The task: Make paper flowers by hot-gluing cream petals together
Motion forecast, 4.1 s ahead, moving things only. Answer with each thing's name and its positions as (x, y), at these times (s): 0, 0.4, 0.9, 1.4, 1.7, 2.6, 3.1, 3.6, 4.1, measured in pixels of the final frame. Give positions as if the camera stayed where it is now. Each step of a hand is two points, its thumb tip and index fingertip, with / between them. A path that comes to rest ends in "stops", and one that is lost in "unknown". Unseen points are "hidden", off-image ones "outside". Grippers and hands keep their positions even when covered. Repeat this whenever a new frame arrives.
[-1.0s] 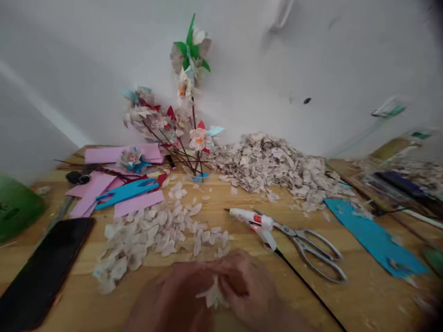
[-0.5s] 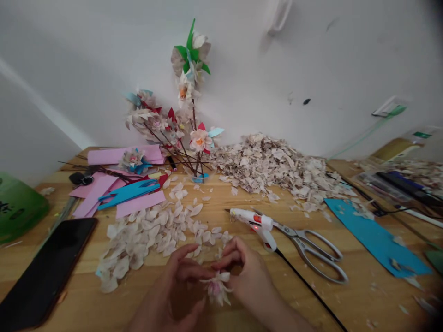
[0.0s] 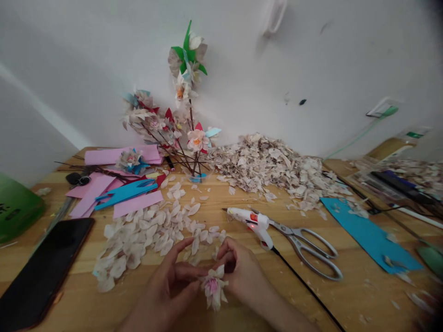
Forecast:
cream paper flower with pink center: (214, 287) (212, 281) (215, 275) (215, 270) (218, 279) (206, 286) stops
left hand: (201, 276)/(191, 241) (206, 279)/(192, 241) (190, 280)/(190, 237) (186, 273)/(190, 244) (169, 243)/(160, 226) (176, 251)/(177, 224) (176, 256)/(181, 242) (187, 263)/(184, 244) (193, 265)/(181, 232)
right hand: (208, 277)/(219, 261) (208, 277)/(217, 261) (208, 275)/(219, 258) (205, 267)/(222, 252) (215, 273)/(218, 257) (216, 273)/(204, 245) (227, 261)/(217, 236) (202, 274)/(203, 244) (205, 270)/(206, 242)

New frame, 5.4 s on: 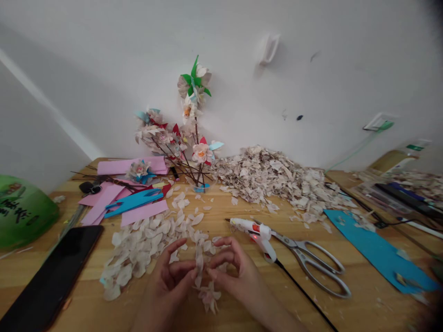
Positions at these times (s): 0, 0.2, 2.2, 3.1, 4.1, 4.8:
white hot glue gun: (255, 231) (255, 231) (255, 231) (254, 229) (240, 266) (240, 268)
cream petal: (200, 265) (203, 276) (176, 262) (183, 262) (188, 262) (188, 263)
left hand: (198, 267)/(184, 241) (201, 273)/(193, 246) (182, 262)/(171, 242) (188, 262)/(178, 248) stops
right hand: (207, 270)/(215, 248) (208, 269)/(213, 248) (205, 296)/(216, 246) (246, 236)/(247, 228) (228, 283)/(229, 278) (226, 285)/(221, 275)

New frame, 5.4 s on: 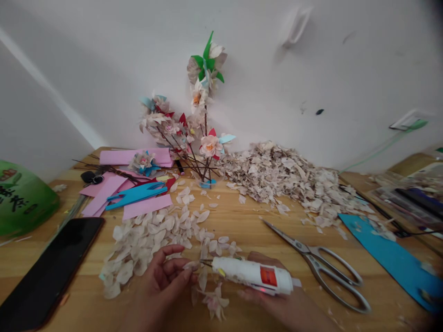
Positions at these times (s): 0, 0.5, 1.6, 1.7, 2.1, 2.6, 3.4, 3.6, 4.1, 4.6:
cream paper flower with pink center: (215, 303) (215, 303) (215, 303) (215, 303) (215, 303) (228, 285) (228, 282) (229, 274) (231, 272) (241, 274)
white hot glue gun: (255, 276) (254, 277) hidden hidden (267, 236) stops
cream petal: (192, 266) (192, 266) (189, 263) (189, 263) (189, 263) (189, 265) (203, 283) (200, 277) (198, 273) (198, 273)
left hand: (190, 265)/(180, 249) (190, 267)/(179, 250) (188, 261)/(179, 246) (188, 261)/(178, 246) (187, 260)/(179, 246) (188, 261)/(180, 248) (200, 281)/(191, 262) (197, 275)/(189, 259) (196, 269)/(185, 253) (196, 271)/(185, 255)
right hand: (240, 292)/(236, 281) (238, 295)/(239, 290) unknown

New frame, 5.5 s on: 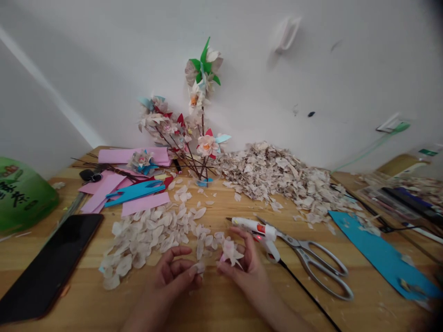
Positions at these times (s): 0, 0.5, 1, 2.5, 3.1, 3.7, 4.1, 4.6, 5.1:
cream paper flower with pink center: (230, 254) (222, 274) (219, 277) (210, 278) (213, 287) (211, 295) (215, 279) (213, 285) (230, 253)
cream petal: (199, 267) (202, 276) (203, 280) hidden hidden hidden hidden hidden hidden
left hand: (196, 265)/(189, 252) (200, 274)/(191, 258) (201, 275)/(194, 260) (206, 279)/(182, 243) (207, 280)/(183, 236) (211, 293)/(186, 238) (209, 304)/(195, 240) (213, 294)/(195, 242) (171, 236)/(170, 233)
right hand: (219, 263)/(231, 232) (219, 279)/(224, 241) (219, 287)/(221, 246) (201, 304)/(213, 245) (213, 304)/(215, 249) (212, 312)/(212, 246) (206, 309)/(213, 240) (212, 296)/(222, 236) (231, 260)/(247, 218)

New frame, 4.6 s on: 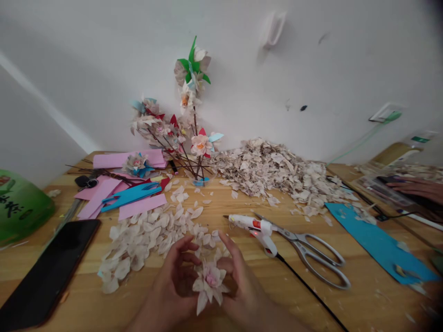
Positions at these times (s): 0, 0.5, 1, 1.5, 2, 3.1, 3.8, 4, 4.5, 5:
cream paper flower with pink center: (210, 283) (229, 250) (233, 250) (245, 244) (226, 257) (188, 268) stops
left hand: (211, 292)/(191, 242) (167, 238)/(166, 235) outside/(226, 277) (228, 294)/(243, 261) (185, 237)/(197, 224) (163, 225)/(165, 214) (162, 226)/(159, 217) (163, 226)/(161, 219) (167, 230)/(168, 225) (177, 235)/(180, 231)
right hand: (210, 294)/(218, 235) (228, 257)/(242, 215) (233, 255)/(248, 215) (240, 245)/(261, 214) (232, 265)/(234, 221) (235, 263)/(227, 231) (203, 239)/(194, 228) (198, 236)/(190, 233) (202, 234)/(190, 230) (188, 234)/(202, 224)

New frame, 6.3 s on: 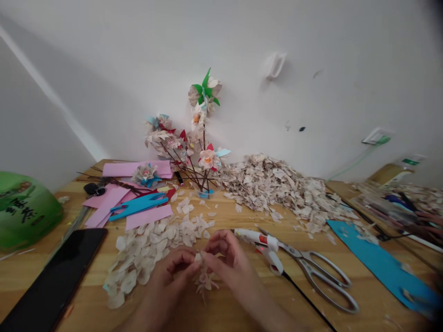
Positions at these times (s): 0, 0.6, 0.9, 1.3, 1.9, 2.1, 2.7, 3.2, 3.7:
white hot glue gun: (262, 241) (262, 241) (262, 241) (262, 241) (262, 241) (262, 241) (261, 232) (253, 264) (252, 266)
cream petal: (199, 258) (207, 265) (203, 264) (199, 256) (197, 252) (197, 249) (199, 250) stops
left hand: (200, 261)/(200, 273) (197, 271)/(205, 274) (199, 270)/(202, 261) (197, 256)/(197, 261) (194, 252)/(194, 253) (193, 249)/(194, 249) (197, 252)/(195, 252) stops
right hand: (201, 256)/(211, 245) (207, 252)/(223, 247) (204, 250)/(221, 248) (202, 247)/(220, 252) (211, 255)/(222, 251) (257, 290)/(262, 289) (254, 243)/(250, 237) (239, 274)/(246, 280) (238, 278)/(240, 280)

